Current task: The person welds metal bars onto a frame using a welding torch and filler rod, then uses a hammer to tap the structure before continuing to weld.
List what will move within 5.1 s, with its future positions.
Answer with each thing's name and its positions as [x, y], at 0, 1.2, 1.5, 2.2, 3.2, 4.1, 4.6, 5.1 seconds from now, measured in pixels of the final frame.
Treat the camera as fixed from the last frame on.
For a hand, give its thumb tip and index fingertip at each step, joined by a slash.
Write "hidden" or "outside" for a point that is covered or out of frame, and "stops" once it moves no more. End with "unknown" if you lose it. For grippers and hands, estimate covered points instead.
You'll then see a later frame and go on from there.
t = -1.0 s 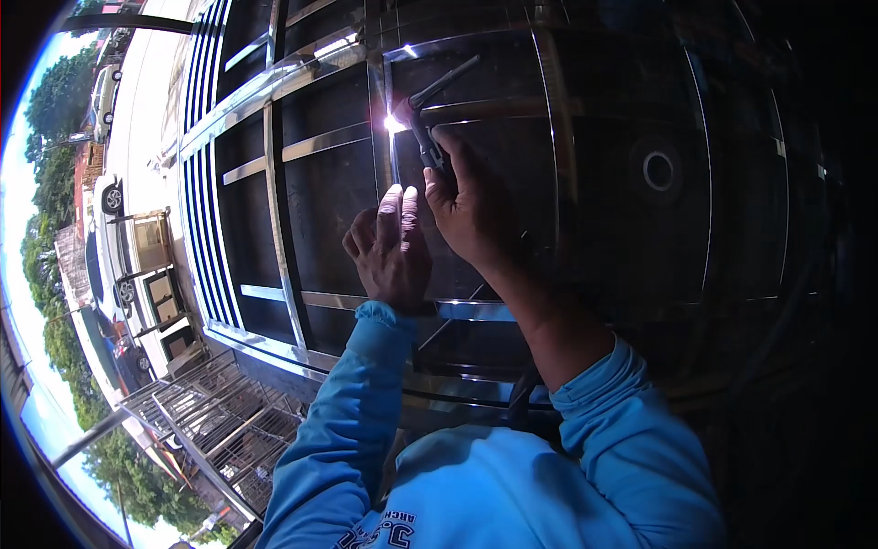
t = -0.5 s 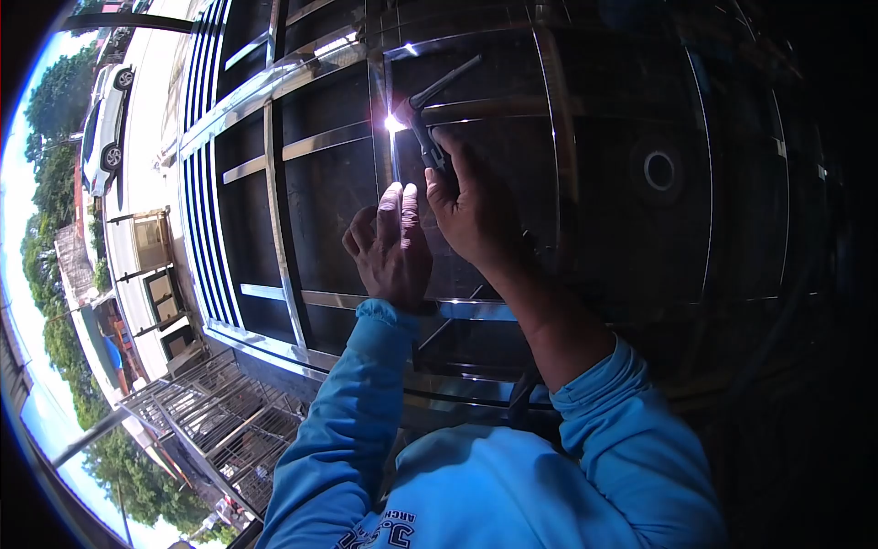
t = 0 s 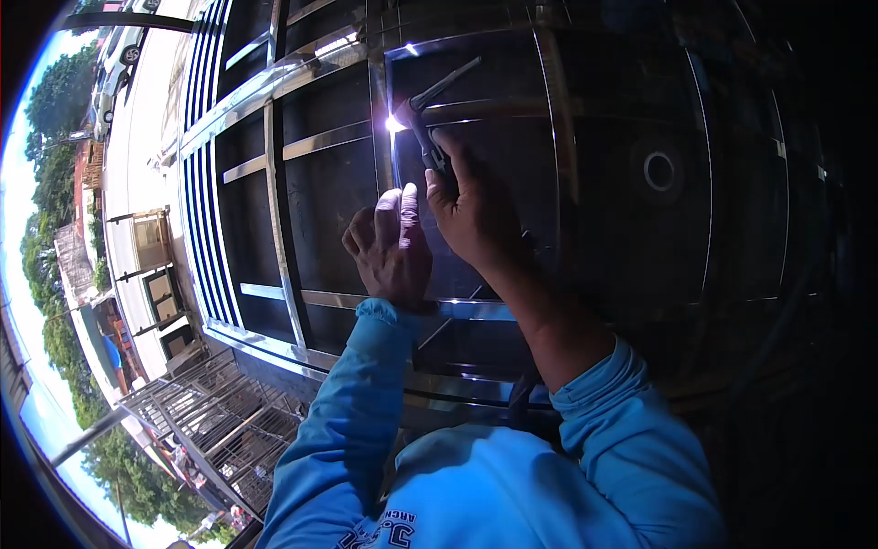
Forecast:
right hand: [430, 173]/[437, 130] [432, 174]/[438, 132] [431, 173]/[441, 128] [433, 173]/[442, 128] [438, 170]/[456, 122] [436, 178]/[445, 134] [437, 175]/[446, 131] [438, 169]/[449, 125]

